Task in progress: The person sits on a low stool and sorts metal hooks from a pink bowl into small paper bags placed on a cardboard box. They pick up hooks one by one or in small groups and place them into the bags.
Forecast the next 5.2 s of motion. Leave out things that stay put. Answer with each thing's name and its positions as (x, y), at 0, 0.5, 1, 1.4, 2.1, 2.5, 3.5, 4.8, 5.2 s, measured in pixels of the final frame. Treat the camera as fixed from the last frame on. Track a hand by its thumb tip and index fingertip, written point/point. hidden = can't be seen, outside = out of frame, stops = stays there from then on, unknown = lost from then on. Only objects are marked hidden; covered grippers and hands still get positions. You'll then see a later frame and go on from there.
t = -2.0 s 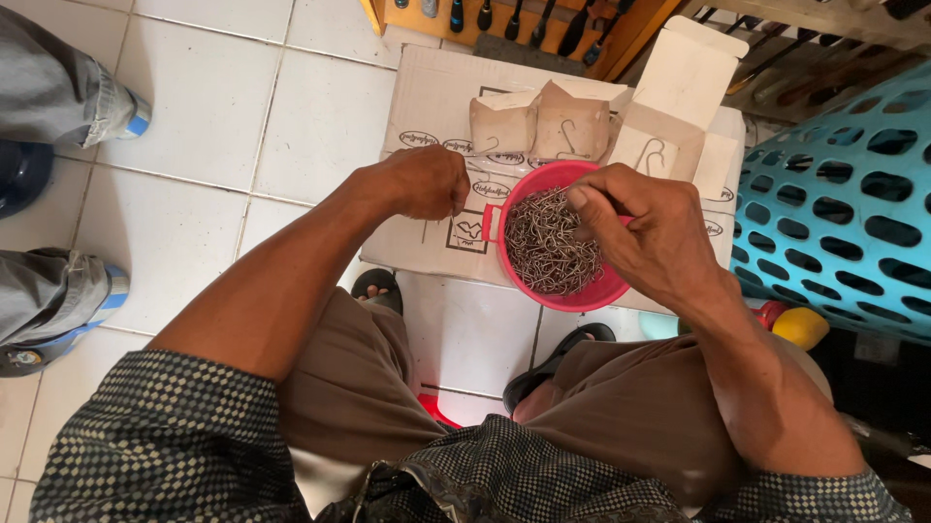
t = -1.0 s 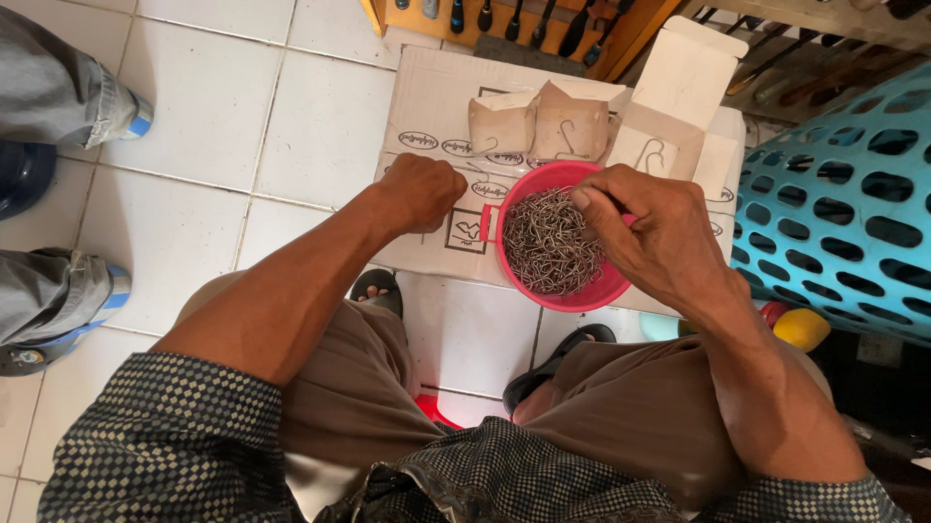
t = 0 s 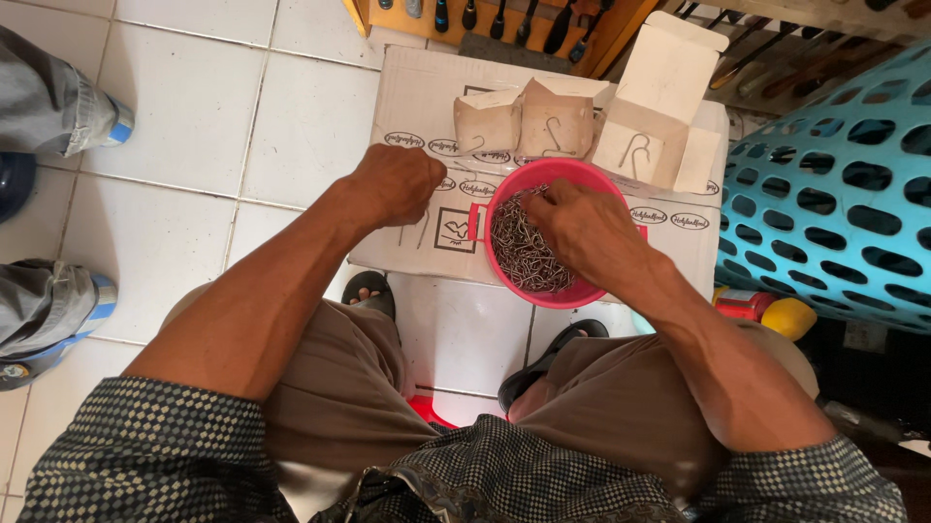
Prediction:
left hand: (418, 196)/(416, 191) (427, 173)/(427, 164) (438, 175)/(435, 166) (447, 174)/(445, 165) (510, 189)/(506, 186) (509, 195)/(503, 193) (498, 187)/(495, 183) (536, 211)/(535, 212) (557, 189)/(569, 186)
right hand: (539, 217)/(537, 218) (505, 222)/(513, 228) (515, 227)/(515, 228) (534, 235)/(537, 231) (566, 214)/(565, 216) (561, 225)/(553, 221) (549, 200)/(552, 205) (594, 173)/(583, 190) (583, 175)/(574, 181)

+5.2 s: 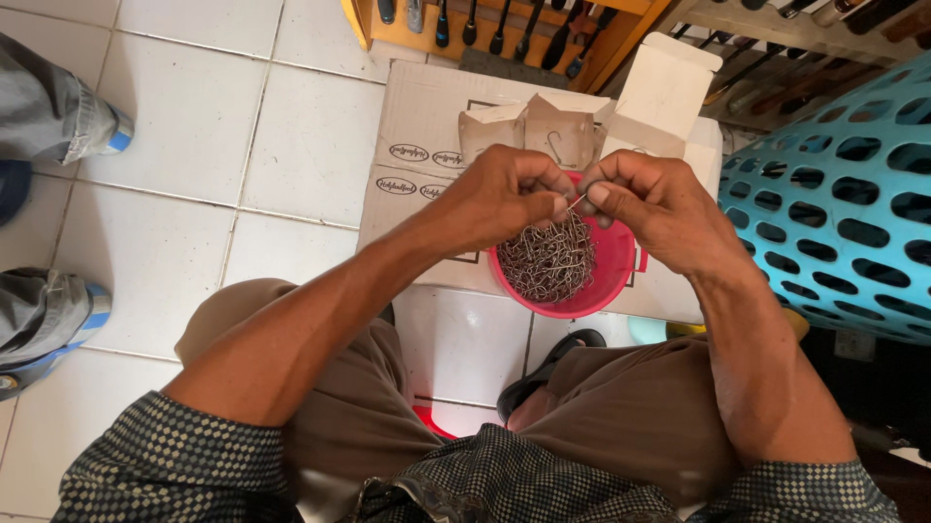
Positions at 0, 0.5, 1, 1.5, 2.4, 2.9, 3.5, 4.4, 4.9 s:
small metal hook: (576, 200) (527, 190) (438, 221) (385, 239) (390, 227) stops
left hand: (566, 204)/(577, 201) (520, 173)/(526, 166) (397, 200)/(402, 198) (395, 205)/(396, 201) (403, 266)/(418, 263) (397, 298)/(404, 280) (400, 302)/(412, 287) (383, 273)/(387, 269) (395, 257)/(389, 267)
right hand: (590, 191)/(581, 196) (539, 203)/(533, 194) (579, 192)/(569, 177) (578, 193)/(569, 181) (580, 191)/(574, 180) (584, 191)/(575, 176) (584, 190)/(576, 174) (584, 193)/(574, 179) (592, 197)/(581, 182)

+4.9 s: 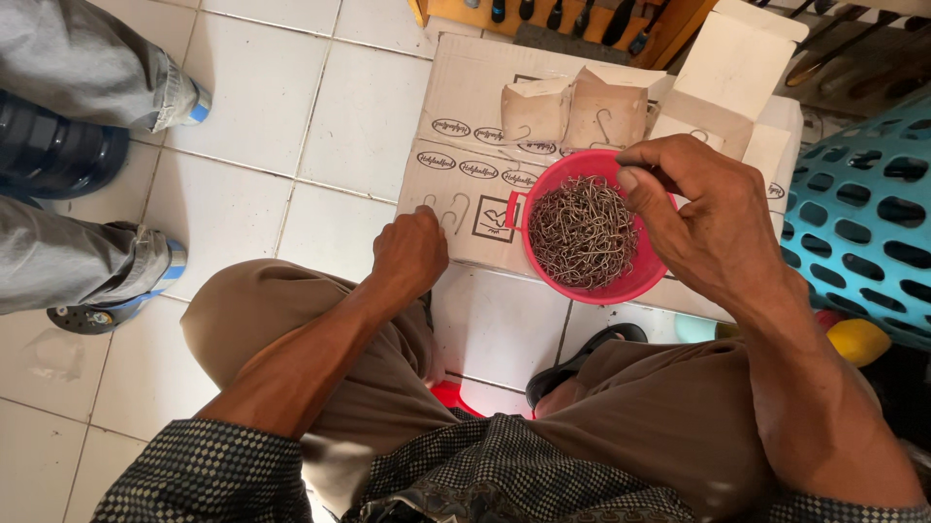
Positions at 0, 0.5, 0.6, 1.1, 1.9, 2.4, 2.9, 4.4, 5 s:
medium metal hook: (445, 219) (397, 149) (392, 140) (471, 96) (523, 130) (513, 119) (547, 172) hidden hidden
silver metal hook: hidden hidden hidden hidden hidden hidden (599, 195) (638, 109) (592, 126)
left hand: (432, 232)/(426, 241) (386, 168)/(383, 184) (380, 168)/(378, 179) (461, 121)/(481, 108) (529, 153)/(552, 154) (523, 148)/(540, 132) (547, 186)/(574, 165) (524, 153)/(540, 158) (510, 131)/(525, 132)
right hand: (625, 173)/(617, 157) (619, 174)/(611, 155) (603, 182)/(592, 178) (592, 205)/(592, 196) (609, 212)/(608, 208) (617, 199)/(611, 205) (614, 199)/(596, 201) (670, 124)/(666, 116) (659, 112)/(649, 101)

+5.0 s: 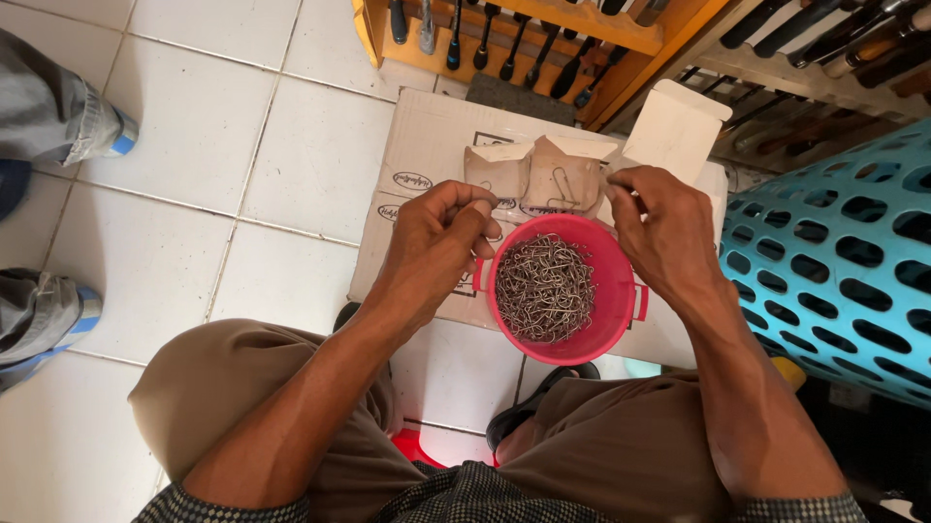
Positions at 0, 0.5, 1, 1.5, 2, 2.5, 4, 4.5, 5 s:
medium metal hook: hidden hidden hidden (520, 237) (537, 269) (476, 194) (466, 187) (476, 194) (474, 193)
thin metal hook: hidden hidden hidden (579, 264) (550, 271) (564, 209) (508, 173) stops
left hand: (483, 209)/(497, 207) (485, 211)/(498, 208) (499, 223)/(512, 221) (514, 237)/(534, 234) (534, 274)/(556, 259) (481, 199)/(496, 188) (468, 191)/(488, 181) (478, 198)/(497, 187) (474, 197)/(493, 187)
right hand: (618, 186)/(608, 176) (544, 294)/(539, 281) (542, 293)/(541, 290) (579, 265)/(570, 261) (561, 271)/(545, 258) (571, 210)/(568, 203) (549, 280)/(538, 280) (517, 273)/(519, 277) (518, 276)/(520, 280)

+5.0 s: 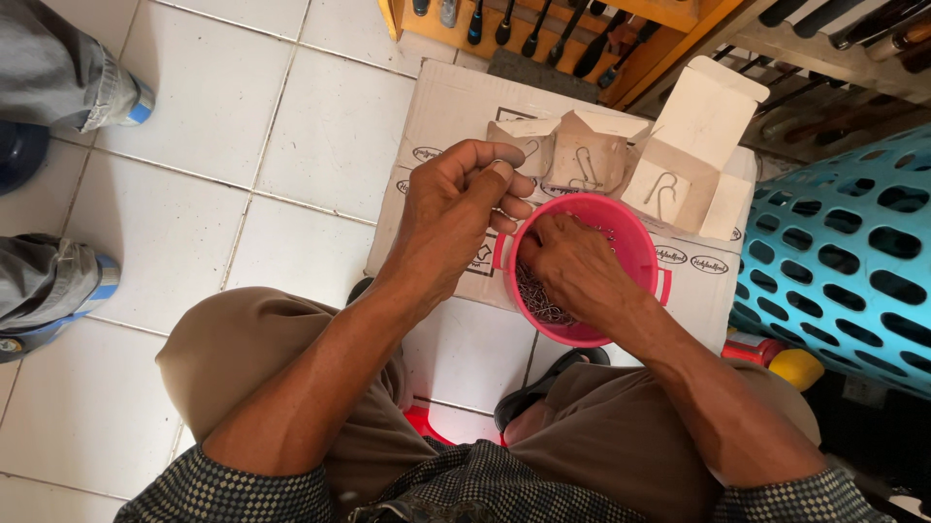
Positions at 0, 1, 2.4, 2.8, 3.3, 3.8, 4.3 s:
medium metal hook: (502, 166) (557, 195) (548, 201) (567, 238) (552, 233) (551, 236) (559, 257)
short metal hook: hidden hidden hidden (608, 240) (581, 248) (577, 250) (578, 264)
left hand: (502, 170)/(522, 160) (564, 200)/(592, 187) (554, 205)/(574, 198) (573, 258)/(586, 235) (556, 243)/(569, 231) (560, 257)/(566, 235) (560, 266)/(569, 247)
right hand: (538, 257)/(539, 261) (592, 276)/(578, 278) (614, 250)/(592, 247) (614, 248)/(597, 239) (588, 259)/(570, 246) (584, 260)/(567, 239) (579, 253)/(568, 249)

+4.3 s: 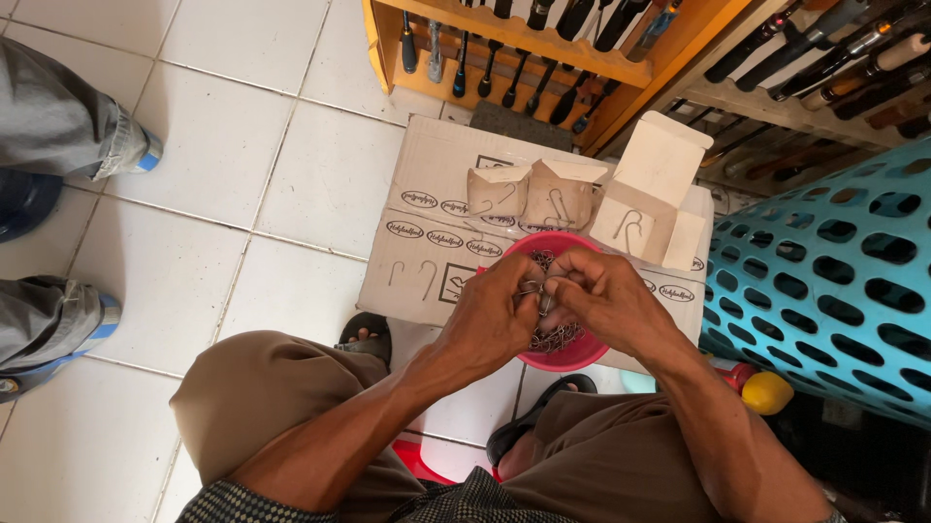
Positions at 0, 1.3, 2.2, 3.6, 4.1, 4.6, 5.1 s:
medium metal hook: (529, 289) (452, 204) (482, 226) (525, 274) (536, 272) stops
short metal hook: (544, 295) (504, 194) hidden (499, 194) stops
left hand: (530, 297)/(538, 280) (458, 205)/(471, 190) (457, 194)/(491, 196) (532, 287)/(545, 269) (537, 285)/(542, 273) stops
right hand: (547, 285)/(538, 282) (522, 196)/(515, 189) (516, 294)/(512, 281) (563, 266)/(560, 266) (552, 267)/(547, 263) (560, 271)/(551, 270) (555, 281)/(550, 271)

